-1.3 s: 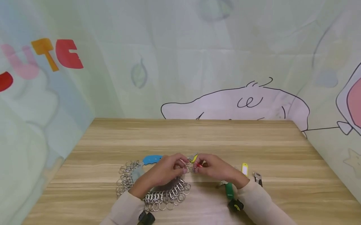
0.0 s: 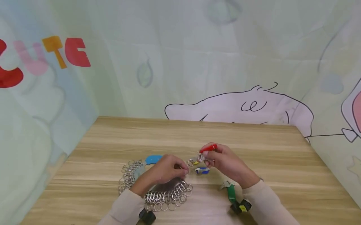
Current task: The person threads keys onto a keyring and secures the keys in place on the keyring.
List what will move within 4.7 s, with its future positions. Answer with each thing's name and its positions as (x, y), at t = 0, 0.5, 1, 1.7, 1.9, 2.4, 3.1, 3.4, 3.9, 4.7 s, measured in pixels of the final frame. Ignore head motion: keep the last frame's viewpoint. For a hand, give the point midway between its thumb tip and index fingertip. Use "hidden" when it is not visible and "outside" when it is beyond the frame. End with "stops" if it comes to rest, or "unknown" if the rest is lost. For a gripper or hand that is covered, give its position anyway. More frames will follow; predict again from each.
key with red tag: (207, 151) (209, 159) (211, 162) (208, 158) (209, 158) (208, 153) (224, 153) (217, 160) (204, 174) (199, 175)
right hand: (195, 152) (199, 154) (204, 157) (208, 154) (206, 154) (205, 149) (214, 147) (202, 152) (189, 168) (184, 169)

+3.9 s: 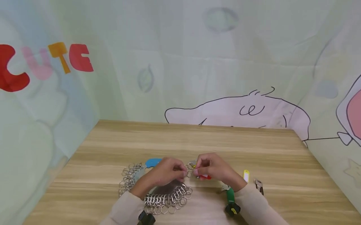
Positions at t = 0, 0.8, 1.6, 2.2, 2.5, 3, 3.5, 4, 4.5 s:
key with red tag: (204, 176) (199, 177) (199, 177) (198, 177) (198, 177) (196, 175) (193, 172) stops

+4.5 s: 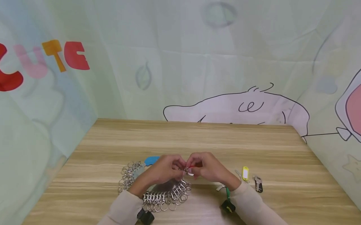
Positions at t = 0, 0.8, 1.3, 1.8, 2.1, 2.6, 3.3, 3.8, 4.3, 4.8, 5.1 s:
key with red tag: (192, 170) (196, 172) (196, 172) (196, 172) (197, 173) (195, 175) (196, 175) (196, 176) (196, 179) stops

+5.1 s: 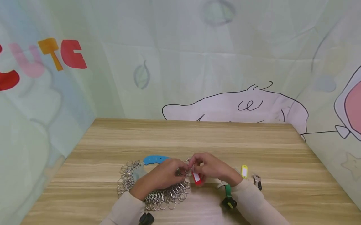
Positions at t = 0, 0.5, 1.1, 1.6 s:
left hand: (180, 174) (177, 174) (176, 175) (177, 160)
right hand: (185, 168) (192, 171) (195, 172) (217, 152)

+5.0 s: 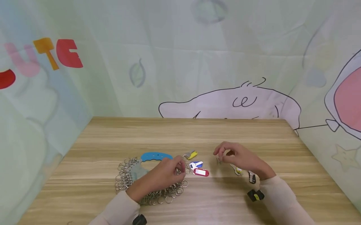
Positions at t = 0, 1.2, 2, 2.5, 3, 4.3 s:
key with green tag: (220, 158) (199, 170) (199, 171) hidden hidden (195, 175)
right hand: (213, 157) (182, 163) (185, 166) (183, 171) stops

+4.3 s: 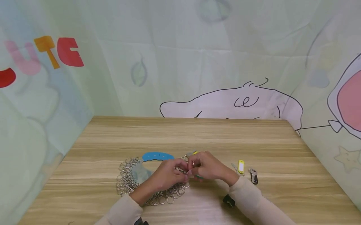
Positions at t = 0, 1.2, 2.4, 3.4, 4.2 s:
key with green tag: (197, 176) hidden (197, 163) stops

